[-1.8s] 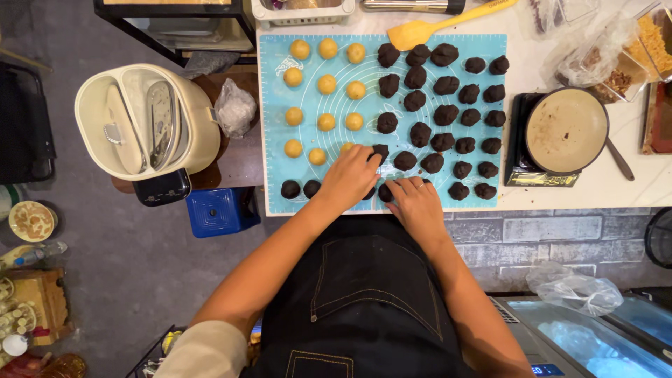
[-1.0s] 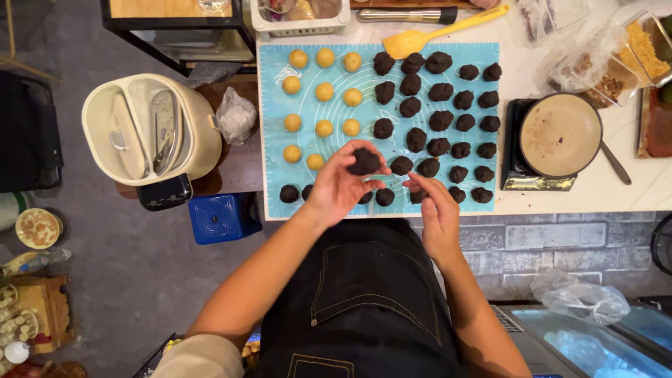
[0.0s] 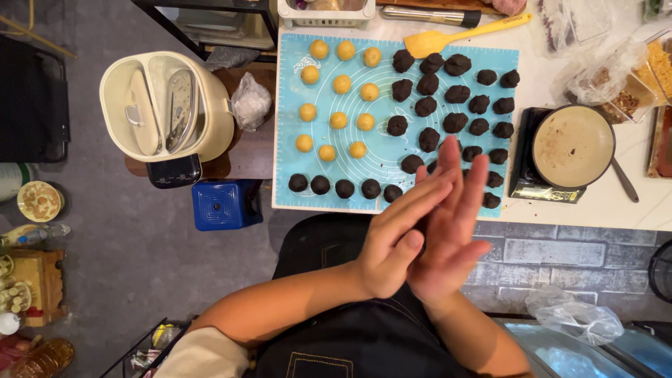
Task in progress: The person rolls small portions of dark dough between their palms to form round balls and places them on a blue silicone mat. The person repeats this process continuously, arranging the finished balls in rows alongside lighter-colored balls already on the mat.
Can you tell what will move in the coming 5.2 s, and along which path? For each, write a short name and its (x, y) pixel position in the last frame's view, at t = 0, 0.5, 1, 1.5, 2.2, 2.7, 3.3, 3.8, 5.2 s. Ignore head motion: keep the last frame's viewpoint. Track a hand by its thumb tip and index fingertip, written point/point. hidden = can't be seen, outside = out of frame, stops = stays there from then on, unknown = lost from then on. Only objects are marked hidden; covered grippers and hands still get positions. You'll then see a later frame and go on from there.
dark dough ball: (420, 226) (393, 261) (405, 285) (408, 274) (426, 286) (397, 254) (436, 280) (456, 276) (411, 254)
left hand: (415, 230)/(441, 183) (385, 279)/(436, 197) (381, 318)/(425, 241) (368, 325)/(404, 218) (399, 318)/(429, 219) (380, 285)/(406, 192) (411, 350)/(435, 236) (407, 364)/(465, 280) (408, 321)/(440, 212)
right hand: (491, 250)/(483, 160) (420, 316)/(474, 252) (395, 284)/(485, 236) (446, 307)/(491, 255) (444, 309)/(499, 251) (441, 315)/(493, 254) (489, 320)/(491, 251) (453, 317)/(511, 234) (457, 337)/(502, 288)

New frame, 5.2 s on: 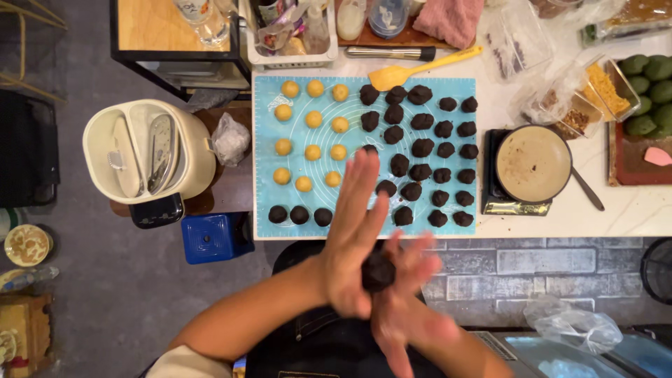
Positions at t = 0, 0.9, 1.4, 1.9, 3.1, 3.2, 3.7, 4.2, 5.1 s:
dark dough ball: (377, 272) (402, 272) (416, 272) (378, 268) (377, 289) (385, 299) (414, 295) (406, 292) (391, 287)
left hand: (376, 337)/(396, 231) (398, 366)/(432, 289) (362, 329)/(394, 227) (369, 325)/(393, 228) (336, 356)/(356, 254) (358, 358)/(374, 258) (382, 337)/(411, 237) (388, 329)/(408, 241) (380, 347)/(399, 254)
right hand: (428, 350)/(461, 298) (444, 349)/(485, 260) (436, 335)/(489, 264) (403, 324)/(438, 254) (417, 357)/(454, 287) (449, 365)/(496, 299) (455, 362)/(514, 308) (395, 315)/(435, 260) (410, 357)/(431, 266)

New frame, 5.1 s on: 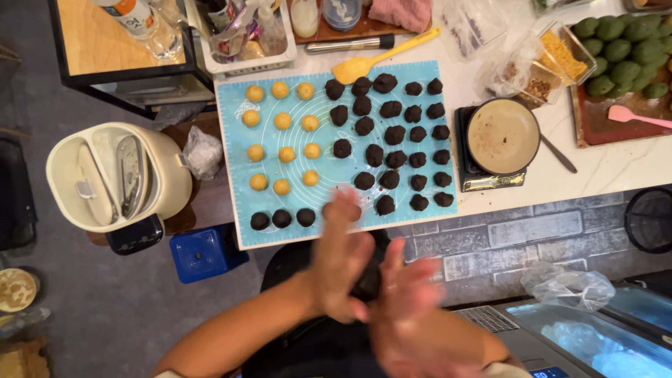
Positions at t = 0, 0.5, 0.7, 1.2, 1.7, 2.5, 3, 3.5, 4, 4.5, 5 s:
dark dough ball: (366, 281) (403, 279) (355, 273) (395, 293) (388, 284) (378, 271) (361, 274) (381, 283) (402, 300) (372, 284) (347, 281)
left hand: (363, 342)/(368, 248) (359, 350)/(380, 240) (357, 330)/(362, 229) (377, 344)/(388, 254) (394, 341)/(402, 262) (385, 285)/(384, 207) (324, 316)/(366, 222) (340, 332)/(359, 232) (383, 336)/(395, 235) (357, 295)/(367, 206) (347, 293)/(350, 201)
right hand: (394, 347)/(402, 255) (437, 318)/(460, 247) (397, 337)/(404, 268) (418, 319)/(441, 247) (423, 313)/(454, 232) (411, 249)/(423, 207) (391, 304)/(405, 239) (403, 319)/(421, 240) (412, 337)/(442, 267) (398, 347)/(400, 263) (377, 330)/(396, 244)

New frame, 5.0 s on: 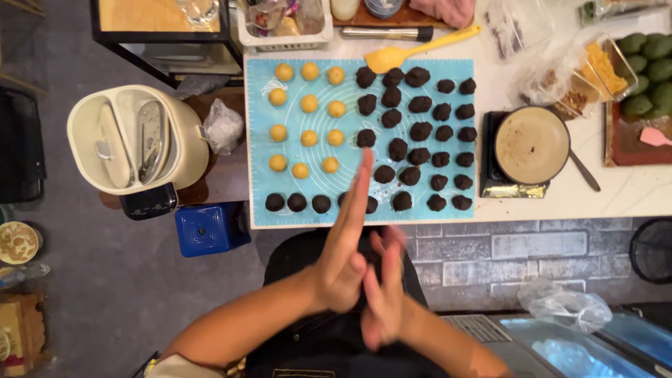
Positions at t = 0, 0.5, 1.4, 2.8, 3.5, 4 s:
dark dough ball: (371, 271) (384, 253) (405, 259) (387, 232) (418, 264) (389, 270)
left hand: (377, 283)/(386, 191) (377, 273)/(395, 187) (388, 266)/(401, 187) (347, 208)/(401, 189) (382, 263)/(407, 178) (383, 292)/(394, 200)
right hand: (392, 324)/(423, 241) (405, 271)/(418, 212) (401, 268)/(439, 217) (453, 233)/(474, 166) (425, 300)/(438, 218) (418, 311)/(431, 237)

